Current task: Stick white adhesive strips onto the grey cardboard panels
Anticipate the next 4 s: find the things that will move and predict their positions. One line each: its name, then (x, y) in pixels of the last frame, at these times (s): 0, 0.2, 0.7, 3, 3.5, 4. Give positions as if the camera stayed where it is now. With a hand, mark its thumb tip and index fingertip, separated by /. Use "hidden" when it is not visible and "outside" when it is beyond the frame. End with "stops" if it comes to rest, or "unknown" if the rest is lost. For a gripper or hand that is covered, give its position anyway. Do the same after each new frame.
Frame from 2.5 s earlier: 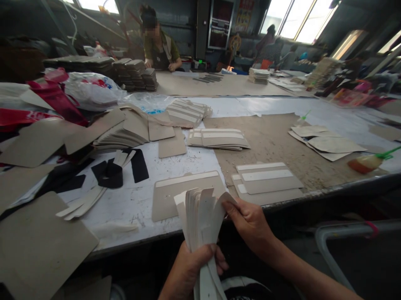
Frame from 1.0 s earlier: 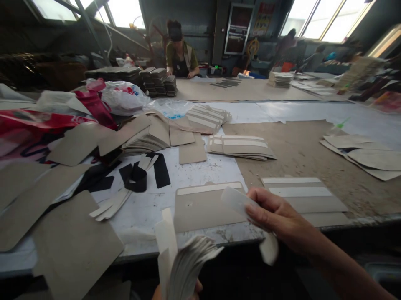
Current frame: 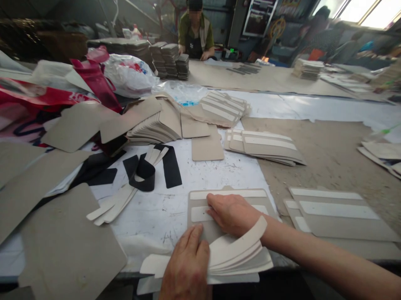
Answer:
bundle of white adhesive strips: (210, 262) (210, 260) (209, 260) hidden hidden (217, 257)
wide white adhesive strip: (229, 213) (229, 212) (229, 213) (237, 209) (235, 209) (231, 212)
right hand: (210, 211)/(212, 210) (210, 211)/(212, 210) (211, 211)/(210, 210) (273, 207)/(269, 201) (271, 208)/(267, 202) (243, 199)/(241, 177)

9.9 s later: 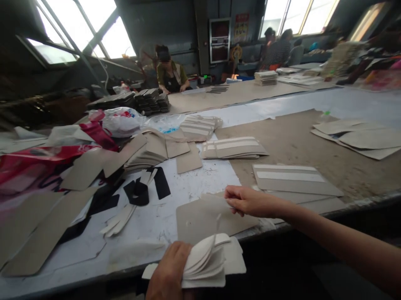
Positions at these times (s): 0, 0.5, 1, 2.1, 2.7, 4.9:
bundle of white adhesive strips: hidden (189, 249) (190, 241) (191, 239) (190, 238) hidden
narrow white adhesive strip: (220, 217) (206, 202) (205, 201) (210, 201) (212, 201) (208, 201)
right hand: (230, 205)/(231, 206) (190, 202)/(194, 206) (196, 201)/(199, 204) (196, 201)/(199, 203) (197, 202)/(199, 201) (233, 189)/(236, 190)

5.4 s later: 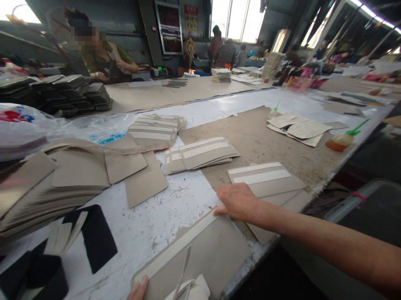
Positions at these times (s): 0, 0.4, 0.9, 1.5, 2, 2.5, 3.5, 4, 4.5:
right hand: (215, 211)/(223, 200) (228, 218)/(213, 211) (180, 214)/(172, 192) (142, 259)/(130, 238) (169, 296)/(155, 285) outside unknown

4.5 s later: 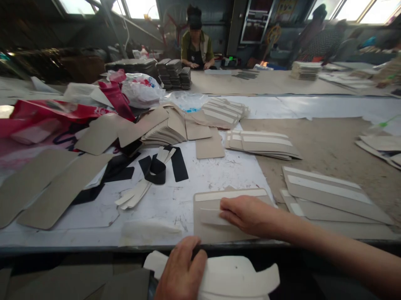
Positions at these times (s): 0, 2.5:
wide white adhesive strip: (229, 217) (237, 208)
right hand: (222, 212)/(229, 218) (273, 205)/(274, 206)

